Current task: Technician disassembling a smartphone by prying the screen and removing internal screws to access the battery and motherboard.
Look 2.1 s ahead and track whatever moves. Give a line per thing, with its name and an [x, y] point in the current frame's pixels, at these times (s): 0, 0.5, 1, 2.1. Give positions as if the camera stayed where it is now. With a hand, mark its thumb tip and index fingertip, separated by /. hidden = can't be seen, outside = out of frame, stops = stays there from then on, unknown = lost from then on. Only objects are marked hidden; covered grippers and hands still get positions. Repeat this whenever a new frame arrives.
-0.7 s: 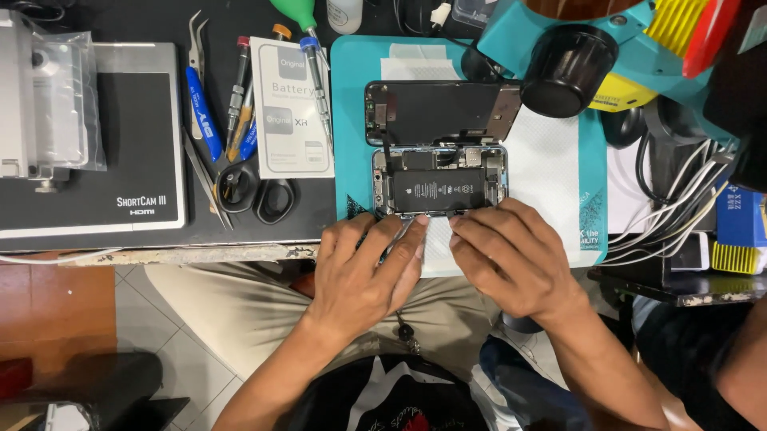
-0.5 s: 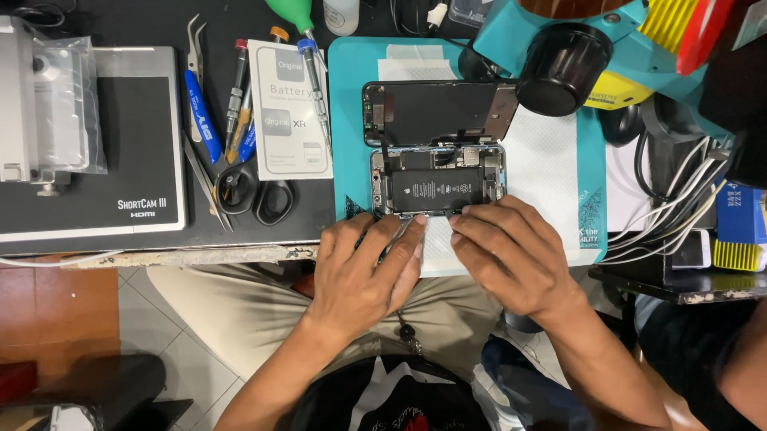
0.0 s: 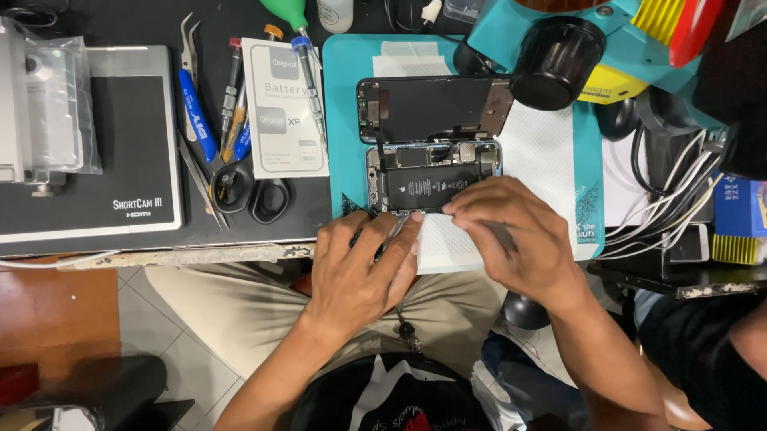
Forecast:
right hand: [456, 212]/[452, 216] [441, 202]/[442, 199] [436, 227]/[437, 231] [465, 222]/[463, 231]

